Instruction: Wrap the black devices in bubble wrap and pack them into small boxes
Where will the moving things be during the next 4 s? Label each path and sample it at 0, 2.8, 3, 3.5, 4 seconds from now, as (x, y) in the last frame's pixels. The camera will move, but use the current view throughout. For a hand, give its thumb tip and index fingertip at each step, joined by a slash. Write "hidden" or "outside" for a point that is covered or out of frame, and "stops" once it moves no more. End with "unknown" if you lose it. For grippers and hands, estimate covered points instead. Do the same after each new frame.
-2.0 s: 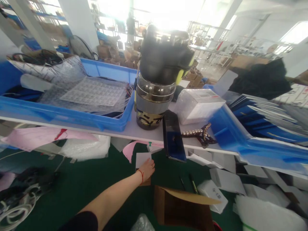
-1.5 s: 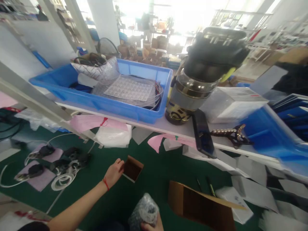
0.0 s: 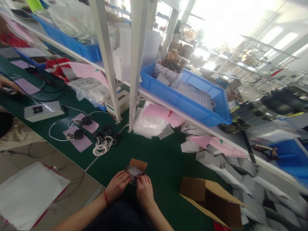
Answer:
bubble-wrapped device: (134, 172) (125, 176) (125, 177) hidden hidden
small white box: (136, 171) (127, 176) (127, 176) (124, 180) (124, 181)
right hand: (139, 184)/(136, 180) (133, 173)/(134, 172) (134, 173)/(131, 172) (126, 196)/(123, 179) (128, 189)/(127, 172)

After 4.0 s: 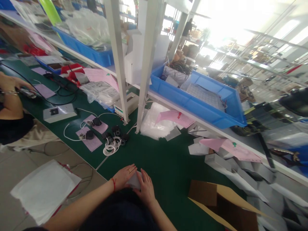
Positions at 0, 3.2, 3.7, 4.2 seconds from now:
brown cardboard carton: (223, 207) hidden hidden (180, 178)
left hand: (129, 185)/(138, 170) (125, 192)/(134, 174) stops

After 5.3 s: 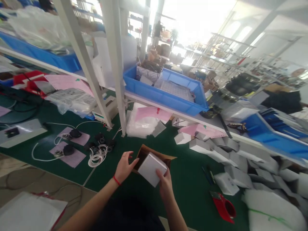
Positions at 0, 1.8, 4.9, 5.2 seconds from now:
small white box: (153, 169) (145, 186) hidden hidden
brown cardboard carton: (152, 159) (153, 173) hidden (172, 183)
left hand: (137, 158)/(135, 154) (133, 177)/(132, 181) (91, 149)/(89, 146) (94, 148)/(93, 146)
right hand: (157, 170)/(160, 164) (154, 195)/(150, 175) unknown

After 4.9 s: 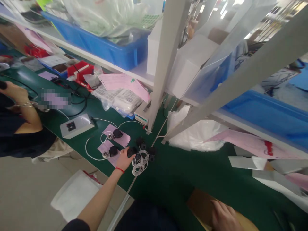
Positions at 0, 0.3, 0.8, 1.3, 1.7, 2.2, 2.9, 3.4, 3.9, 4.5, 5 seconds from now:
black device with white cable: (132, 153) (134, 151) (126, 163) (143, 189) outside hidden hidden hidden hidden hidden hidden
black device with white cable: (151, 154) (151, 154) (154, 156) (179, 164) stops
left hand: (134, 154)/(130, 149) (136, 153)/(134, 150) (124, 165)/(122, 160) (142, 179)/(140, 166) outside/(172, 200) outside unknown

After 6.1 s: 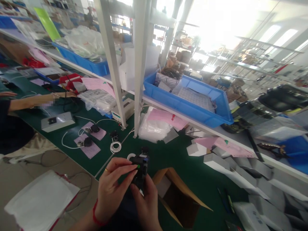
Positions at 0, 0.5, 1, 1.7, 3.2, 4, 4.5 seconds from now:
black device with white cable: (140, 170) (142, 168) (141, 170) (141, 171) (129, 185) (129, 200) (131, 206)
left hand: (132, 169)/(137, 169) (132, 169)/(136, 167) (131, 168)/(134, 170) (132, 167)/(136, 169) (131, 197)/(135, 177) (128, 214)/(137, 193) (128, 221)/(138, 199)
right hand: (131, 185)/(133, 177) (135, 181)/(136, 176) (133, 184)/(134, 180) (133, 184)/(135, 179) (142, 191)/(143, 191) (141, 199)/(138, 205) (142, 204)/(141, 208)

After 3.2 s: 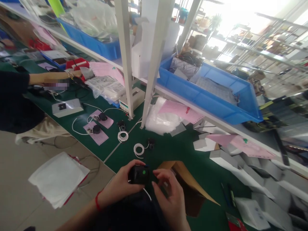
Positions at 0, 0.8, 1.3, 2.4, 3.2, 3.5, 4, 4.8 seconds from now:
black device with white cable: (141, 175) (140, 189) (142, 194) (142, 192) (142, 192) (142, 193) (142, 190) (151, 168)
left hand: (143, 186)/(146, 167) (140, 202)/(147, 183) (140, 208)/(148, 188) (144, 206)/(149, 189) (142, 206)/(149, 191) (144, 207)/(149, 189) (144, 204)/(150, 187) (142, 156)/(147, 153)
right hand: (154, 182)/(155, 182) (153, 189)/(150, 195) (153, 194)/(152, 197) (154, 192)/(152, 189) (152, 192)/(150, 190) (152, 192)/(150, 187) (152, 188)/(152, 185) (157, 170)/(146, 178)

